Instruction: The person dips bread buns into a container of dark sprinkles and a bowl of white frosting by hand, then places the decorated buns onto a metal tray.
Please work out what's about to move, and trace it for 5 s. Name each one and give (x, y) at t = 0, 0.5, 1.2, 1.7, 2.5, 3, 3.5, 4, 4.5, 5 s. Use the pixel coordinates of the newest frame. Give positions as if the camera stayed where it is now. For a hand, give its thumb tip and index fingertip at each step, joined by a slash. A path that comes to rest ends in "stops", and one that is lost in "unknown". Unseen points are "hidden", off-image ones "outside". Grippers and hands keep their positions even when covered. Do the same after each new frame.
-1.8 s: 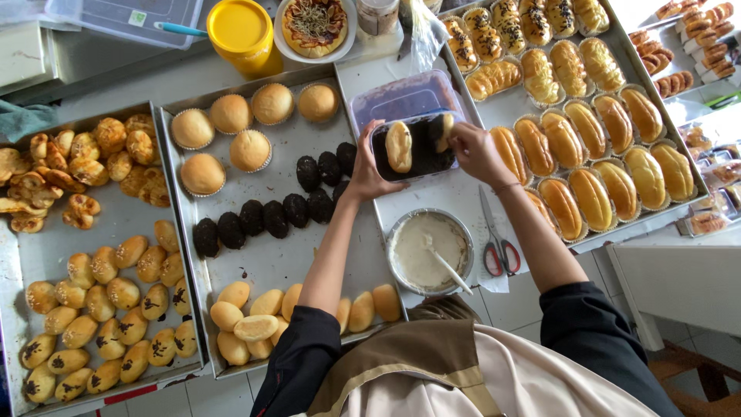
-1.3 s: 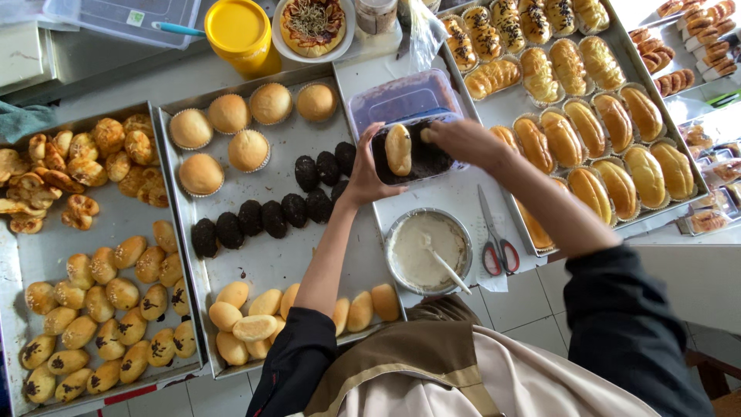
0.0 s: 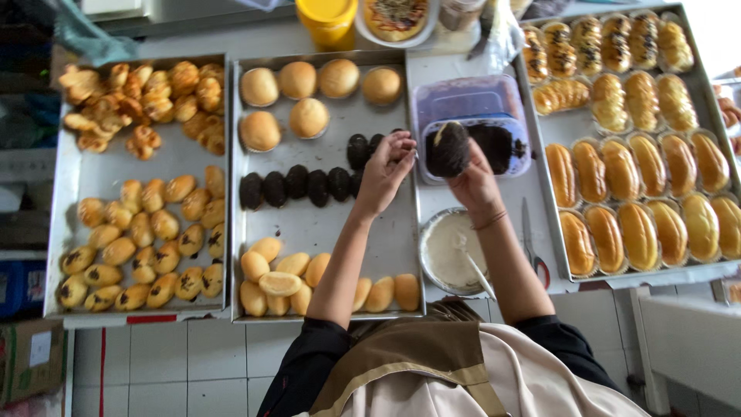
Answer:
oval bun coated in dark sprinkles: (449, 148) (501, 123) (386, 146) (331, 144) (336, 147) stops
oval bun for sprinkle coating: (456, 146) (456, 146) (456, 146) (456, 146) (468, 148) (477, 148) (513, 135) (538, 121) (492, 148) (474, 148)
plastic container of dark sprinkles: (475, 148) (475, 148) (475, 148) (475, 148) (482, 149) stops
left hand: (414, 155)/(406, 133) (361, 154)/(349, 140) (410, 159)/(371, 120) (341, 149)/(318, 132) (461, 190)/(433, 122) (470, 188)/(452, 119) (465, 184)/(445, 112) (458, 187)/(445, 116) (460, 189)/(447, 127) (462, 192)/(446, 127)
right hand: (461, 158)/(457, 138) (503, 136)/(499, 137) (408, 156)/(403, 148) (527, 157)/(528, 148) (468, 156)/(475, 161) (481, 165)/(471, 158) (519, 150)/(515, 149) (541, 139)/(539, 137) (495, 162)/(489, 157) (485, 171)/(472, 161)

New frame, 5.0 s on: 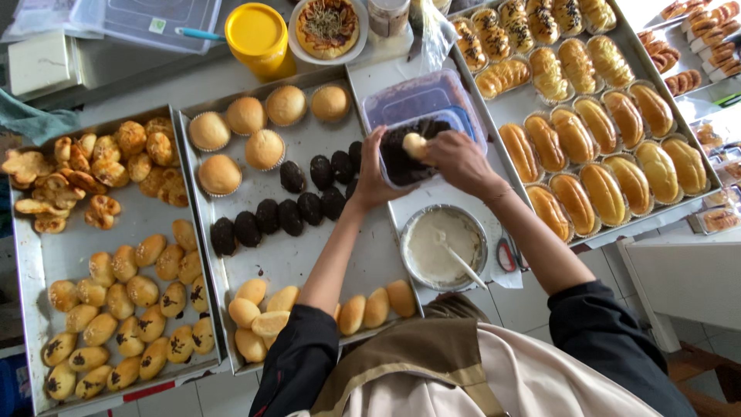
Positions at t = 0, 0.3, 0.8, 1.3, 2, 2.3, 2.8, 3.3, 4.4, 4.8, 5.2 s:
oval bun for sprinkle coating: (415, 146) (426, 142) (415, 164) (426, 141) (434, 144) (405, 158) (411, 148) (428, 154) (420, 159) (443, 135) (466, 140)
plastic container of dark sprinkles: (424, 148) (423, 150) (424, 152) (425, 156) (430, 150) (432, 154) (430, 159) (426, 155) (439, 158) (426, 156) (427, 141)
left hand: (421, 188)/(387, 133) (420, 187)/(383, 133) (422, 190)/(382, 134) (423, 191)/(385, 133) (425, 194)/(393, 127) (424, 194)/(392, 127) (424, 195)/(385, 130) (421, 191)/(379, 131) (431, 196)/(402, 134) (413, 199)/(372, 140) (298, 171)/(277, 183)
right hand: (437, 163)/(422, 157) (443, 150)/(440, 150) (437, 177)/(425, 175) (425, 142)/(438, 148) (424, 176)/(421, 165) (416, 161)/(411, 160) (419, 157)/(422, 160) (441, 160)/(441, 163) (430, 164)/(418, 158) (455, 143)/(448, 139) (480, 139)/(478, 139)

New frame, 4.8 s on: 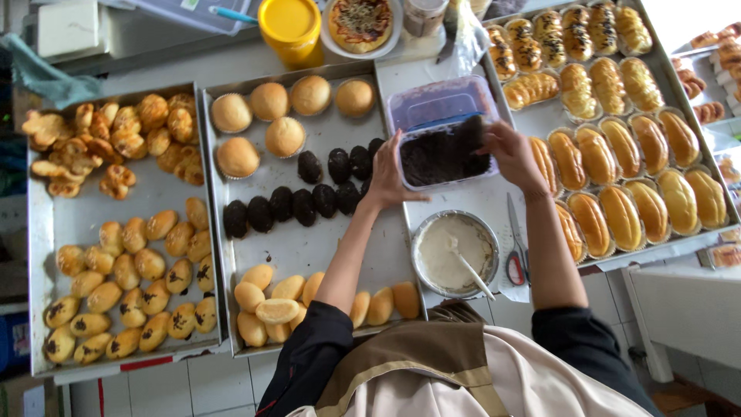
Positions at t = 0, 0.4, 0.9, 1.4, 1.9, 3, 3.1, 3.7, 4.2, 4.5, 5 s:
oval bun coated in dark sprinkles: (309, 167) (307, 160) (300, 159) (294, 157) (289, 156) (303, 166) stops
oval bun for sprinkle coating: (469, 136) (492, 143) (359, 151) (299, 155) (311, 158) (317, 163) stops
plastic container of dark sprinkles: (447, 155) (450, 140) (450, 140) (450, 140) (450, 140) (450, 140) (450, 140) (428, 159) (390, 156) (377, 167) (372, 163)
left hand: (429, 196)/(396, 131) (317, 153)/(294, 163) (275, 144)/(271, 155) (261, 141)/(265, 147) (273, 145)/(280, 156) (281, 145)/(279, 161) (341, 157)/(330, 150) (402, 189)/(378, 125) (290, 174)/(312, 136) (287, 179)/(300, 142) (272, 187)/(291, 152)
right hand: (480, 146)/(474, 140) (506, 144)/(504, 145) (371, 149)/(368, 150) (304, 150)/(305, 149) (301, 148)/(297, 141) (321, 153)/(326, 146) (438, 133)/(451, 119) (489, 154)/(493, 140) (449, 165)/(432, 154) (434, 165)/(418, 156) (421, 171)/(408, 168)

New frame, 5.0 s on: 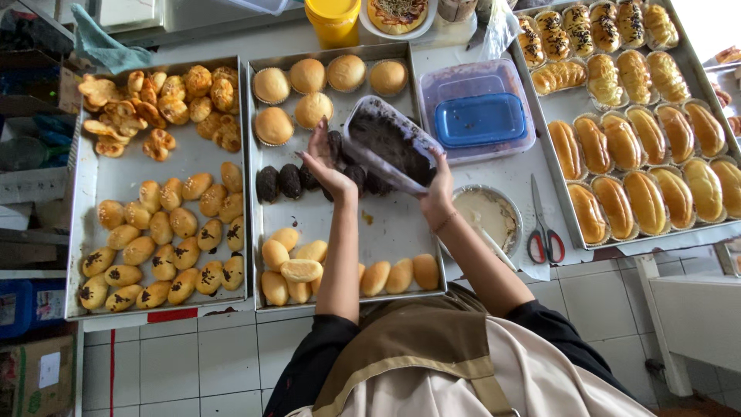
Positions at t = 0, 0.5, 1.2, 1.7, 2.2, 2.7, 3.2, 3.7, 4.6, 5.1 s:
plastic container of dark sprinkles: (394, 146) (391, 147) (393, 149) (376, 156) (384, 156) (386, 162) (405, 158) (485, 117) (483, 113) (481, 109)
left hand: (299, 156)/(319, 125) (298, 147)/(311, 121) (291, 133)/(289, 105) (304, 154)/(308, 124) (304, 155)/(312, 129) (309, 156)/(319, 132) (332, 153)/(341, 127) (460, 114)/(456, 104) (474, 120)/(474, 109) (487, 123)/(462, 118)
right hand: (443, 153)/(431, 150) (446, 153)/(432, 146) (445, 151)/(430, 142) (427, 155)/(415, 148) (436, 162)/(425, 154) (438, 167)/(428, 160) (463, 157)/(447, 153) (529, 92)/(537, 89) (505, 105)/(507, 99) (491, 104)/(507, 98)

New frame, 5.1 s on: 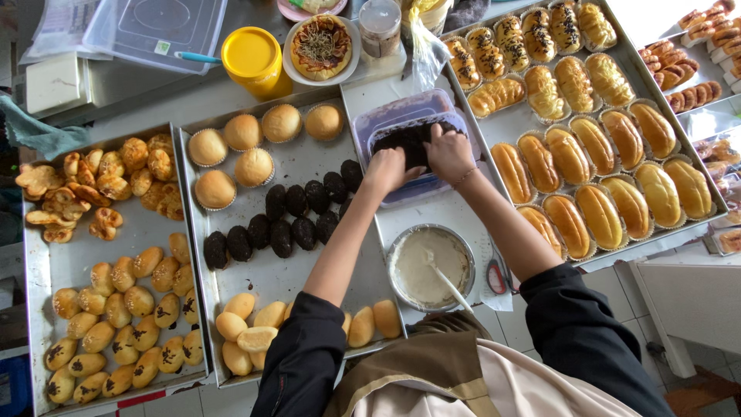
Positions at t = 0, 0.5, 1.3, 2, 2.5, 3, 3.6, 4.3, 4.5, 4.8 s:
left hand: (423, 164)/(398, 160) (425, 175)/(402, 161) (417, 164)/(411, 136) (414, 153)/(397, 145) (404, 163)/(393, 132) (423, 155)/(411, 134) (402, 168)/(397, 150) (238, 171)/(229, 170) (246, 158)/(228, 154) (258, 158)/(234, 157)
right hand: (423, 144)/(438, 135) (423, 136)/(431, 131) (428, 148)/(421, 133) (417, 150)/(433, 123) (404, 147)/(413, 127) (427, 141)/(426, 134) (424, 155)/(424, 139) (294, 117)/(311, 105) (292, 124)/(316, 112) (283, 123)/(313, 112)

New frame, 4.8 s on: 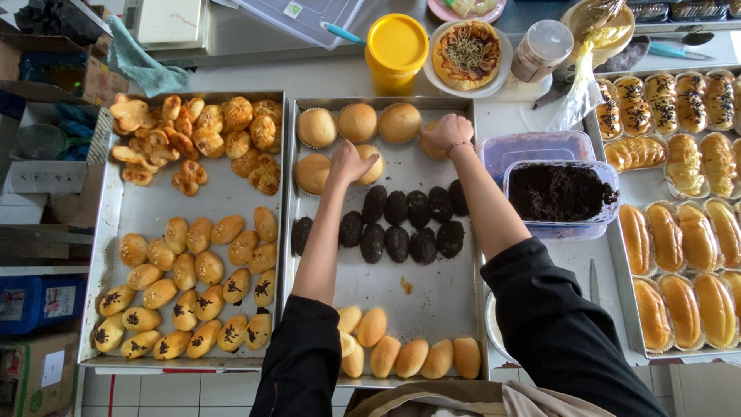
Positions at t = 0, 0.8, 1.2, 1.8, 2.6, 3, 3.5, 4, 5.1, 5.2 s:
round golden bun: (366, 164) (363, 170) (362, 170) (331, 175) (447, 266) (472, 333) (460, 360) (439, 360) (468, 366) (476, 367)
round golden bun: (438, 140) (427, 155) (421, 164) (437, 160) (530, 343) (618, 404) (544, 396) (482, 350) (518, 365) (528, 371)
white paper baking cup: (437, 155) (426, 170) (420, 181) (431, 181) stops
white frosting spatula: (564, 366) (564, 366) (564, 366) (564, 366) (564, 366) (564, 366) (564, 370) (563, 373) (630, 367) (630, 367)
left hand: (377, 156)/(349, 146) (379, 168)/(353, 168) (377, 171)/(353, 153) (307, 186)/(322, 165) (424, 254)/(453, 241) (458, 310)/(505, 323) (480, 338)/(510, 328) (452, 342)/(484, 324) (453, 346)/(496, 330) (460, 346)/(505, 335)
right hand: (417, 130)/(448, 125) (414, 151)/(446, 150) (413, 163)/(430, 150) (447, 165)/(439, 150) (523, 355)/(532, 331) outside/(643, 382) outside/(546, 381) (568, 392)/(581, 401) (546, 398)/(553, 352) (523, 405)/(532, 360)

